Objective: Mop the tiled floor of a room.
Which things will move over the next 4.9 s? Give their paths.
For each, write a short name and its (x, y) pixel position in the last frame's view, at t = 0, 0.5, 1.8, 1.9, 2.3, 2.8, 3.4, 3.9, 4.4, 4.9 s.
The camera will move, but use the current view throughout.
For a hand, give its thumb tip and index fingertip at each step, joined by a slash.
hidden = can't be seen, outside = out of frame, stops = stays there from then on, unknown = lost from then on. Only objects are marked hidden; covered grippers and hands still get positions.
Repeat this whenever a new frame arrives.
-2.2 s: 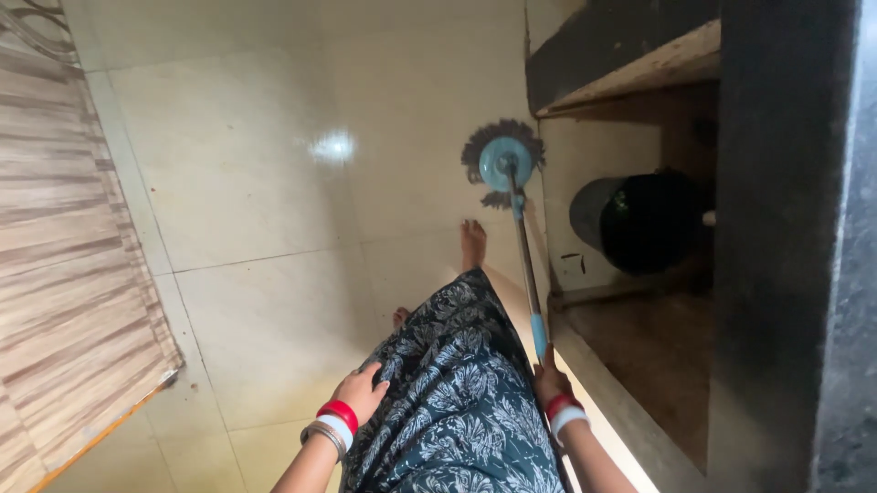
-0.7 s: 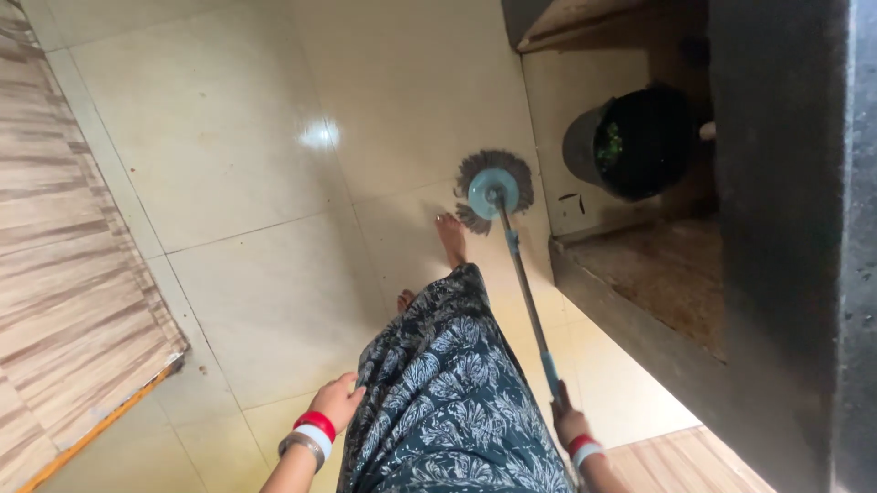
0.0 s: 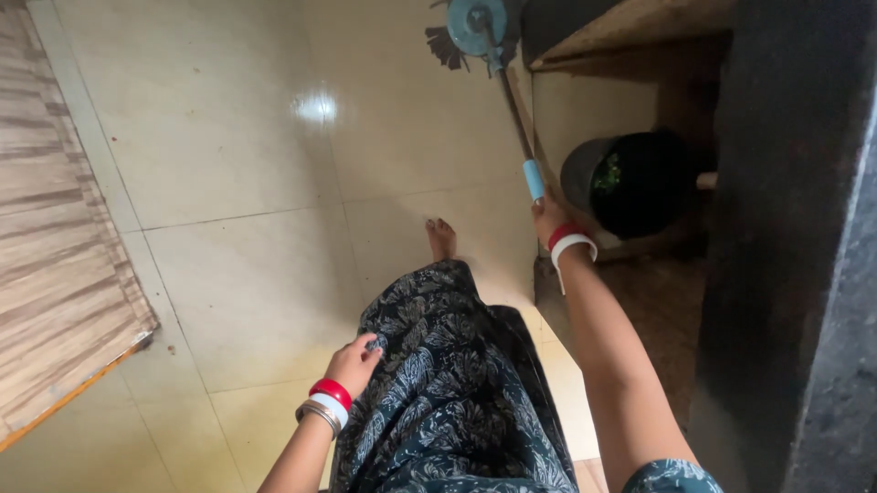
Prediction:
spin mop with blue head and steel handle: (477, 23) (471, 213) (346, 17) (345, 36) (333, 244) (323, 263) (227, 29) (298, 296) (227, 234) (95, 92)
left hand: (379, 350)/(373, 336) (304, 442)/(300, 427) (364, 301)/(357, 286) (354, 300)/(350, 290) (351, 449)/(343, 431) (362, 477)/(355, 478) (281, 201)/(280, 198) outside (302, 432)/(297, 428) (194, 254)/(178, 231)
right hand: (534, 207)/(545, 184) (528, 428)/(544, 403) (384, 171)/(391, 172) (385, 214)/(391, 232) outside (389, 419)/(387, 409) (480, 321)/(477, 316) (431, 383)/(432, 375) (424, 371)/(423, 367) (450, 319)/(446, 314)

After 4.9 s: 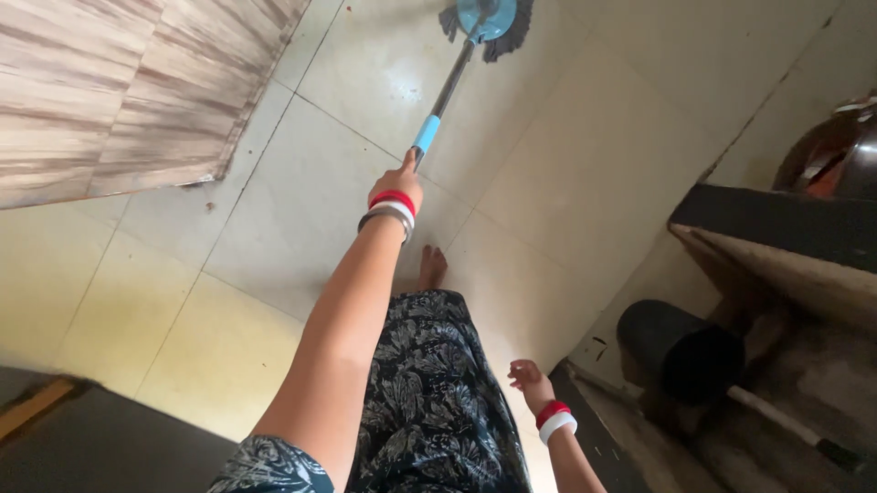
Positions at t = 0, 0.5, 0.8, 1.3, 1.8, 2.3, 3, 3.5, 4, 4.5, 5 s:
spin mop with blue head and steel handle: (486, 15) (349, 196) (326, 234) (441, 24) (390, 82) (292, 250) outside (338, 95) (328, 205) (452, 46) (334, 163)
left hand: (411, 180)/(407, 150) (236, 429)/(233, 401) (212, 463)/(206, 438) (338, 195)/(334, 184) (274, 291)/(276, 263) (215, 458)/(210, 431) (316, 107)/(310, 81) (228, 321)/(224, 284) (204, 427)/(210, 387) (358, 229)/(360, 204) (207, 395)/(215, 378)
right hand: (513, 373)/(510, 366) (446, 388)/(445, 385) (424, 388)/(425, 384) (461, 378)/(458, 376) (452, 384)/(449, 383) (413, 382)/(413, 379) (433, 373)/(429, 370) (290, 326)/(303, 290) (243, 374)/(228, 356) (387, 203)/(378, 191) (244, 334)/(241, 317)

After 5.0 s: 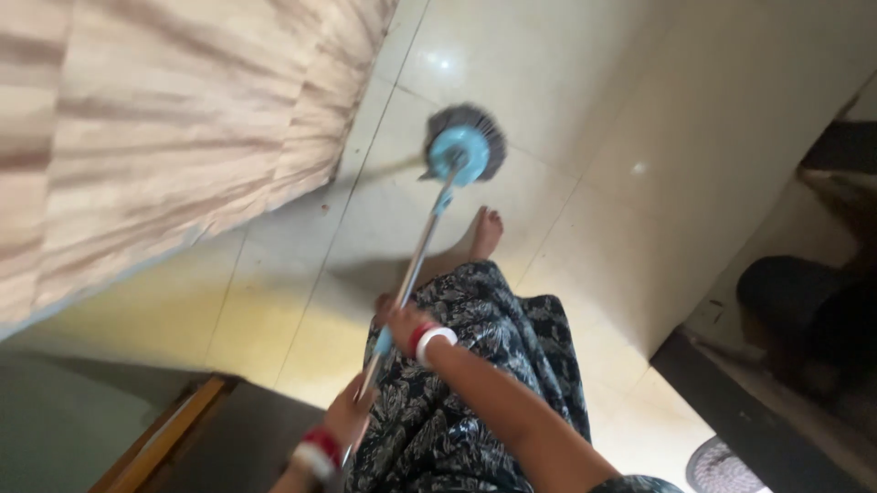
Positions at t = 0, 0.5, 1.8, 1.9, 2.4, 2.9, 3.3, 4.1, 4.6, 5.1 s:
spin mop with blue head and steel handle: (459, 153) (391, 202) (446, 46) outside outside (516, 7) outside (534, 56) outside (785, 50)
left hand: (376, 388)/(375, 371) (334, 443)/(324, 421) (358, 282)/(350, 252) (366, 226)/(358, 198) outside (327, 188)/(333, 156) (503, 12)/outside (293, 179)/(318, 147) (649, 41)/(659, 15) (531, 178)/(558, 140)
right hand: (397, 329)/(390, 313) (346, 390)/(336, 376) (542, 322)/(538, 316) (536, 312)/(534, 308) (519, 265)/(517, 262) (503, 283)/(500, 283) (500, 291)/(497, 289) (501, 299)/(494, 300) (505, 344)/(500, 341) (512, 359)/(506, 359)

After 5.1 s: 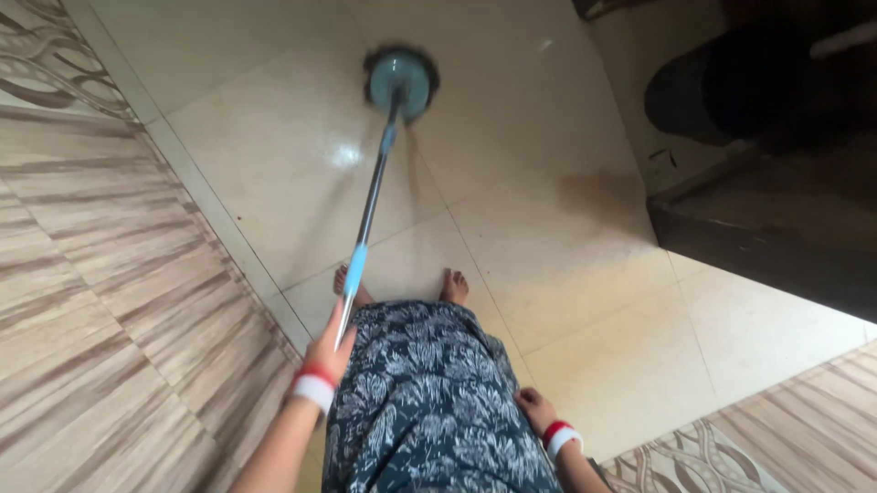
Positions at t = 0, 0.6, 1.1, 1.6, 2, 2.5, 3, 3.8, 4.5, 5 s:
spin mop with blue head and steel handle: (400, 85) (454, 128) (509, 122) (427, 353) (519, 285) (648, 227) (490, 353) (661, 307) (687, 351) (803, 305)
left hand: (352, 333)/(337, 301) (368, 337)/(361, 308) (441, 270)/(434, 243) outside (398, 451)/(397, 422) (559, 321)/(557, 296) outside (515, 408)/(513, 379) (553, 450)/(550, 420) (675, 388)/(666, 369)
right hand: (514, 397)/(513, 397) (525, 387)/(524, 388) (524, 432)/(523, 430) (529, 473)/(529, 468) (551, 486)/(551, 482) (574, 492)/(568, 489) outside outside outside outside

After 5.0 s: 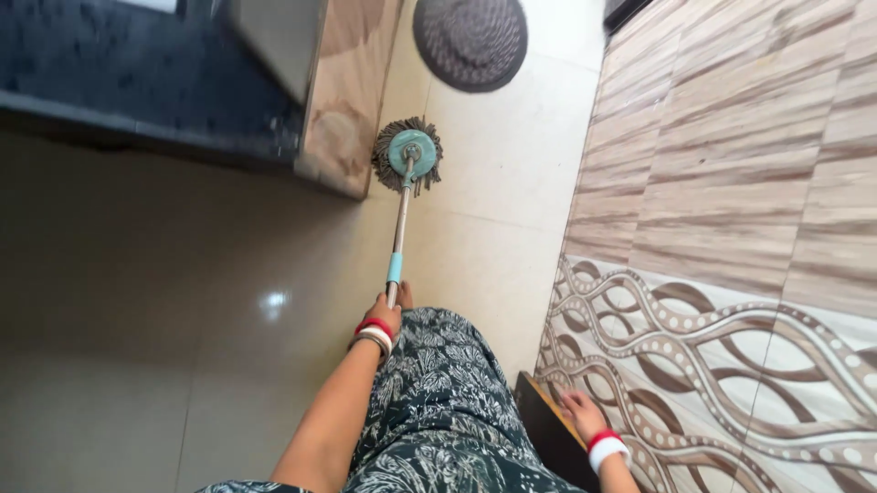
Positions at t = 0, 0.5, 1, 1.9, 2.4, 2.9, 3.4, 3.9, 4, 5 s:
spin mop with blue head and steel handle: (411, 152) (435, 67) (436, 75) (433, 44) (448, 12) outside outside outside (593, 0) outside
left hand: (398, 305)/(388, 296) (417, 207)/(405, 198) (394, 212)/(379, 215) (388, 197)/(373, 202) (402, 169)/(392, 172) (500, 61)/(485, 60) (558, 82)/(523, 66) (573, 146)/(557, 127) (558, 162)/(541, 145) (489, 160)/(485, 138)
right hand: (560, 396)/(556, 395) (554, 364)/(552, 359) (619, 218)/(618, 219) (589, 120)/(590, 122) (604, 197)/(601, 202) (552, 103)/(553, 106) (519, 75)/(534, 53) (551, 129)/(578, 113) (539, 139)/(568, 119) (533, 224)/(535, 214)

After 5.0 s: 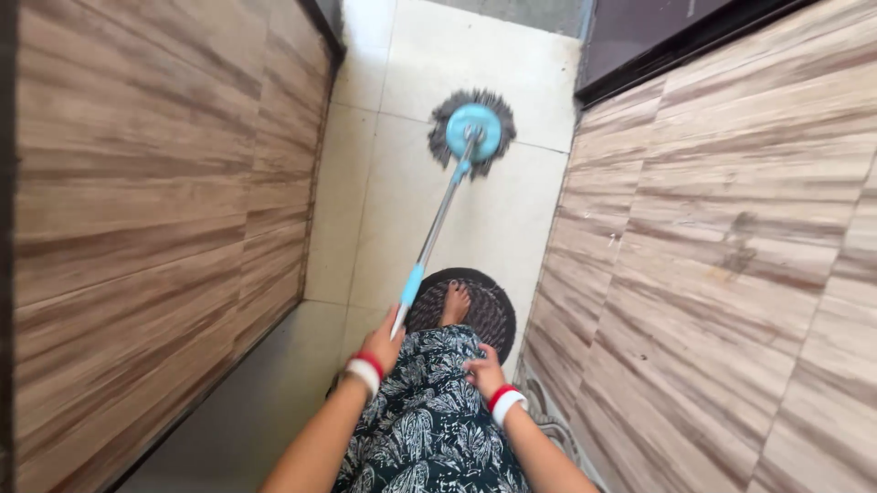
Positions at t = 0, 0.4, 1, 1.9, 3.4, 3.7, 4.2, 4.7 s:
spin mop with blue head and steel handle: (473, 133) (513, 71) (365, 318) (443, 96) (536, 155) (479, 289) (459, 291) (459, 198)
left hand: (402, 328)/(397, 301) (435, 240)/(432, 214) outside (394, 356)/(383, 329) (351, 475)/(347, 453) outside outside outside
right hand: (468, 366)/(476, 346) (517, 409)/(518, 400) (380, 450)/(378, 446) (492, 268)/(508, 254) (525, 330)/(553, 309) outside outside/(493, 492) (451, 272)/(479, 248)

